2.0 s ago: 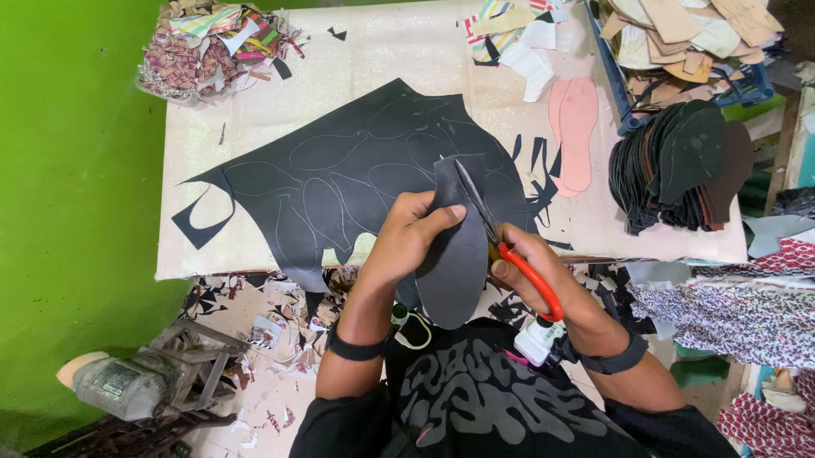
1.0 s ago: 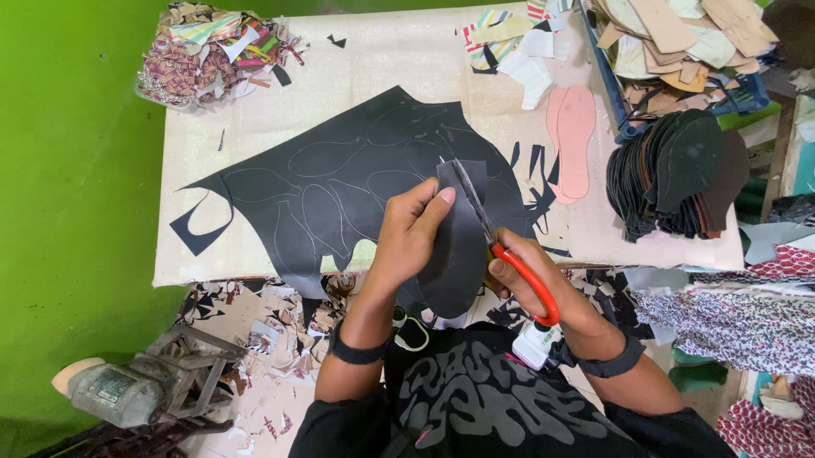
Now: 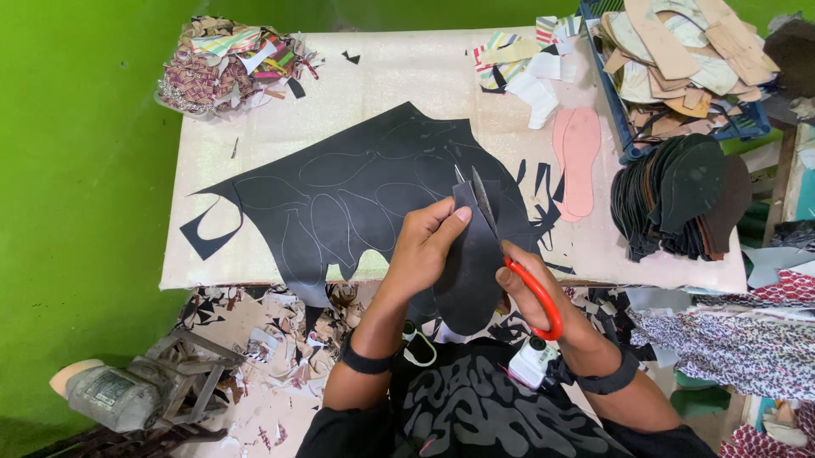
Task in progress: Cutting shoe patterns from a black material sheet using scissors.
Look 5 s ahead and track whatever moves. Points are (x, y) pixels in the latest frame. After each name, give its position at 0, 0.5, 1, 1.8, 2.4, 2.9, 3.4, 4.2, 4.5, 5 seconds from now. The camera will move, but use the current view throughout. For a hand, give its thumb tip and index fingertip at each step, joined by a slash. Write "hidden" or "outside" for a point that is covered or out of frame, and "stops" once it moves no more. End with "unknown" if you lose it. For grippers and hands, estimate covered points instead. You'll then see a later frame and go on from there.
scissors with red and yellow handles: (504, 254) (498, 256) (488, 254) (481, 258) (476, 252) (452, 231) (415, 185) (432, 167) (461, 126) (461, 166)
black sole-shaped piece: (469, 262) (463, 266) (453, 267) (443, 269) (442, 268) (415, 249) (348, 187) (353, 172) (389, 180) (382, 143)
left hand: (466, 211)/(476, 219) (462, 216)/(468, 229) (452, 219)/(459, 234) (440, 212)/(426, 233) (441, 212)/(429, 236) (418, 194)/(406, 218) (320, 141)/(321, 168) (302, 160)/(306, 157) (335, 222)/(324, 210) (387, 191)/(393, 170)
right hand: (504, 274)/(495, 272) (495, 273)/(479, 273) (481, 273)/(485, 274) (470, 274)/(481, 280) (466, 269)/(466, 262) (441, 246)/(450, 248) (398, 199)/(407, 205) (406, 200)/(417, 185) (427, 165)/(446, 148) (442, 181)/(446, 170)

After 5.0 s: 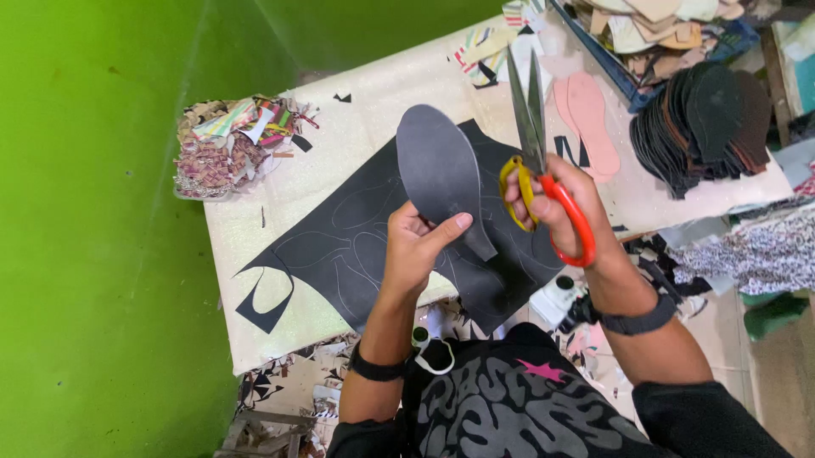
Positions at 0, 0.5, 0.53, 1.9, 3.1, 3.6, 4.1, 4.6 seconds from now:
scissors with red and yellow handles: (540, 174) (614, 226) (619, 224) (661, 221) (636, 194) (496, 209) (461, 228) (490, 218)
black sole-shaped piece: (442, 176) (529, 175) (534, 176) (591, 183) (557, 205) (413, 218) (425, 219) (604, 185)
left hand: (464, 220)/(460, 198) (577, 209)/(563, 192) (582, 208)/(567, 190) (622, 187)/(615, 189) (584, 205)/(579, 204) (435, 224)/(429, 207) (432, 221)/(427, 207) (614, 185)/(613, 179)
right hand: (535, 197)/(515, 182) (624, 261)/(579, 226) (631, 260)/(581, 227) (688, 244)/(620, 244) (642, 216)/(610, 211) (502, 229)/(513, 209) (471, 241)/(467, 223) (620, 220)/(619, 208)

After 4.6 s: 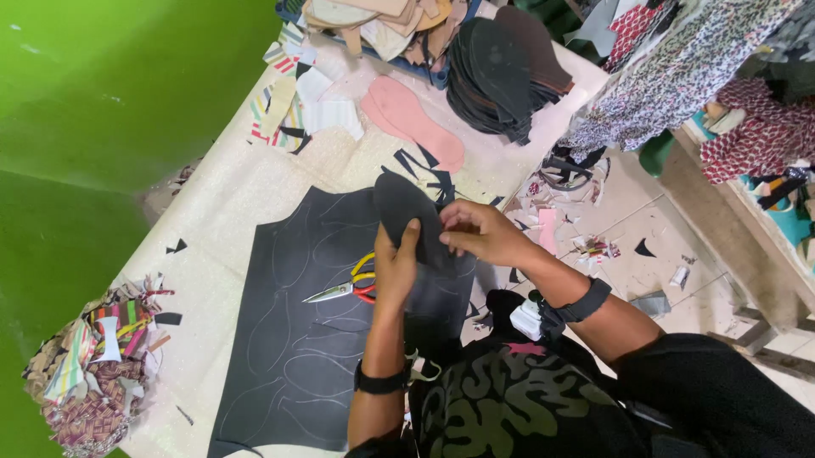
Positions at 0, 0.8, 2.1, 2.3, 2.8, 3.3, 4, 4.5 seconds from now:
scissors with red and yellow handles: (352, 288) (352, 288) (319, 309) (328, 342) (400, 238) (410, 305) (394, 305) (370, 423)
black sole-shaped piece: (411, 219) (478, 77) hidden hidden hidden hidden hidden hidden
large black sheet with traced outlines: (325, 305) (325, 305) (307, 306) (309, 313) (327, 297) (324, 292) (319, 294) (321, 306)
left hand: (415, 222)/(415, 210) (455, 104)/(431, 91) (327, 414)/(316, 413) (324, 413)/(310, 412) (330, 431)/(305, 447) (321, 427)/(319, 445) (322, 428)/(322, 429) (319, 418)/(315, 409)
right hand: (445, 239)/(441, 226) (518, 80)/(528, 62) (357, 306)/(351, 281) (370, 333)/(362, 312) (428, 248)/(431, 231) (445, 301)/(433, 280) (422, 301)/(423, 287) (391, 407)/(395, 405)

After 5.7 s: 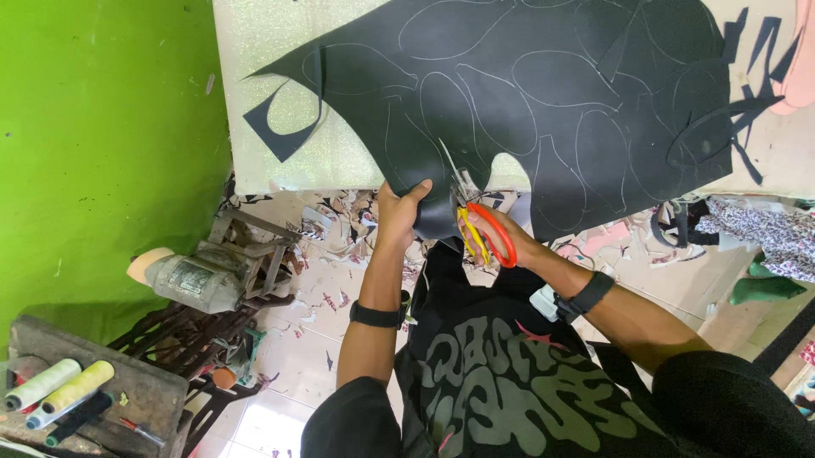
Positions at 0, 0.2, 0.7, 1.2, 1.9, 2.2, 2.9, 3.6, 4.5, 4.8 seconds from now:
scissors with red and yellow handles: (466, 207) (466, 199) (466, 196) (465, 196) (463, 192) (462, 191) (459, 185) (463, 179) (462, 169) (460, 169)
right hand: (469, 212)/(462, 227) (479, 203)/(461, 224) (479, 200)/(460, 226) (487, 201)/(457, 226) (476, 199)/(458, 220) (468, 197)/(454, 223) (464, 189)/(443, 205) (465, 183)/(459, 211) (467, 168)/(460, 194) (467, 172)/(460, 196)

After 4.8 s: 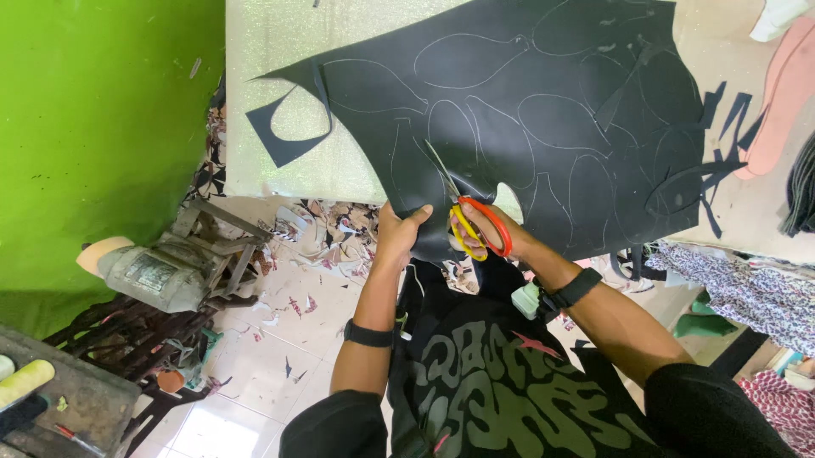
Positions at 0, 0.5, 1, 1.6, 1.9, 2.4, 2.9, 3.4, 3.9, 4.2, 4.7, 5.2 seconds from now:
scissors with red and yellow handles: (458, 198) (457, 193) (457, 190) (455, 186) (452, 182) (451, 180) (449, 177) (445, 174) stops
left hand: (430, 208)/(422, 194) (430, 208)/(421, 193) (430, 207)/(422, 194) (428, 209)/(420, 193) (428, 208)/(420, 192) (430, 209)/(421, 192) (431, 210)/(422, 195) (430, 210)/(422, 195) (431, 209)/(424, 195) (431, 210)/(427, 198) (427, 208)/(429, 198) (424, 206)/(429, 212)
right hand: (465, 203)/(455, 224) (461, 195)/(455, 224) (464, 192)/(456, 215) (463, 189)/(455, 211) (460, 185)/(457, 210) (459, 181)/(463, 206) (460, 180)/(461, 208) (454, 177)/(443, 186) (451, 175)/(436, 188) (450, 170)/(428, 187) (448, 171)/(435, 201) (434, 181)/(431, 201)

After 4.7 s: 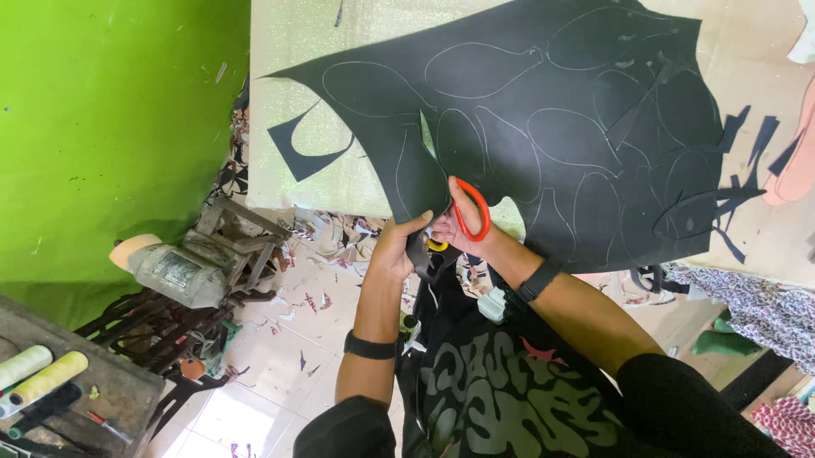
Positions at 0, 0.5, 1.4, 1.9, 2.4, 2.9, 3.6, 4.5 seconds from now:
scissors with red and yellow handles: (450, 177) (448, 177) (450, 175) (448, 173) (444, 166) (455, 192) (507, 159) (474, 98)
large black sheet with traced outlines: (527, 135) (528, 133) (534, 132) (532, 135) (528, 136) (526, 129) (526, 118) (529, 90)
left hand: (431, 214)/(433, 203) (427, 212)/(433, 217) (432, 212)/(435, 219) (433, 217)/(429, 221) (426, 214)/(429, 203) (394, 142)/(406, 147) (410, 157)/(406, 147) (418, 159)/(412, 145)
right hand: (453, 176)/(439, 207) (439, 186)/(435, 207) (433, 188)/(428, 194) (434, 185)/(425, 184) (434, 181)/(425, 172) (461, 188)/(434, 205) (530, 144)/(507, 190) (496, 77)/(488, 130)

